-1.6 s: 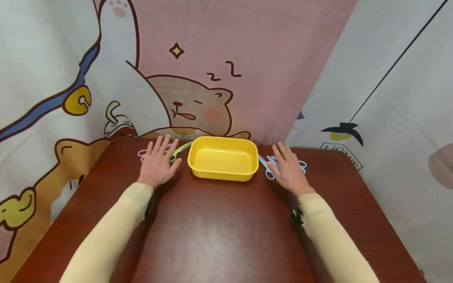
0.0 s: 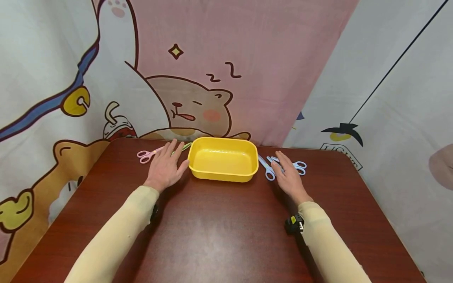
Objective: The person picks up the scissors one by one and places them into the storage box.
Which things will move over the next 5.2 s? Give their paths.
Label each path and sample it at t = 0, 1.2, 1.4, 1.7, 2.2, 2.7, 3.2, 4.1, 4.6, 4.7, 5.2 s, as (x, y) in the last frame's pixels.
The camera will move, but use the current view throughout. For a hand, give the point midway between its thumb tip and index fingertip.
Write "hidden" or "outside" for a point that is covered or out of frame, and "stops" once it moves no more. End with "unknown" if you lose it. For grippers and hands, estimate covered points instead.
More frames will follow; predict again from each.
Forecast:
left hand: (190, 152) (195, 154) (196, 155) (197, 156) (197, 157) (198, 158) stops
right hand: (280, 157) (283, 160) (283, 161) (283, 163) (283, 164) (282, 166) (281, 166) (278, 168) stops

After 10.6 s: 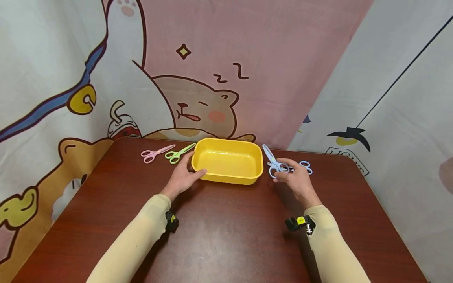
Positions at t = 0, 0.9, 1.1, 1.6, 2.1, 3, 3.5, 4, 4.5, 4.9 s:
light blue scissors: (273, 162) (269, 160) (268, 159) (266, 158) (263, 156) (257, 152) (254, 149) (251, 148) (248, 148) (246, 146)
right hand: (281, 167) (276, 165) (276, 165) (274, 163) (270, 162) (265, 158) (261, 156) (259, 154) (255, 152) (253, 151)

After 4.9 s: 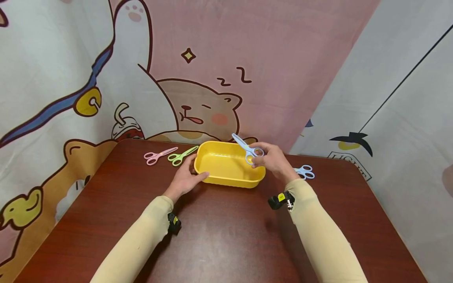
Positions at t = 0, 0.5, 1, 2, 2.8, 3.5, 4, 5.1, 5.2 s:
light blue scissors: (248, 149) (245, 148) (242, 147) (236, 146) (232, 150) (229, 151) (226, 154) (224, 160) (224, 160)
right hand: (256, 154) (252, 153) (250, 151) (244, 151) (241, 153) (239, 155) (236, 157) (233, 162) (233, 162)

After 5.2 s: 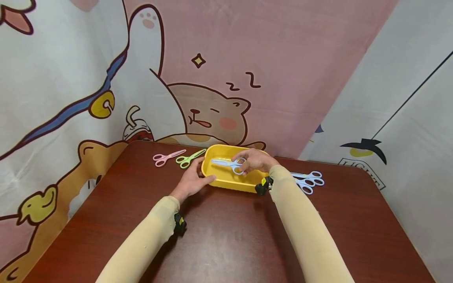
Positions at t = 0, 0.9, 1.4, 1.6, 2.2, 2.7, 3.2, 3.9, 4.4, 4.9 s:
light blue scissors: (231, 164) (227, 171) (227, 173) (227, 175) stops
right hand: (240, 167) (238, 173) (239, 175) (239, 176) (238, 178) (236, 174) (236, 172) (242, 169) (248, 168) (251, 167)

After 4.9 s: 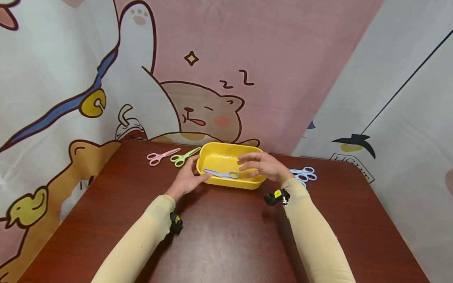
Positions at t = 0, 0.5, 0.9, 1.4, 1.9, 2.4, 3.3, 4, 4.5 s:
right hand: (246, 163) (250, 162) (256, 160) (263, 159) (274, 159) (282, 160) (294, 162) (304, 164) (307, 167)

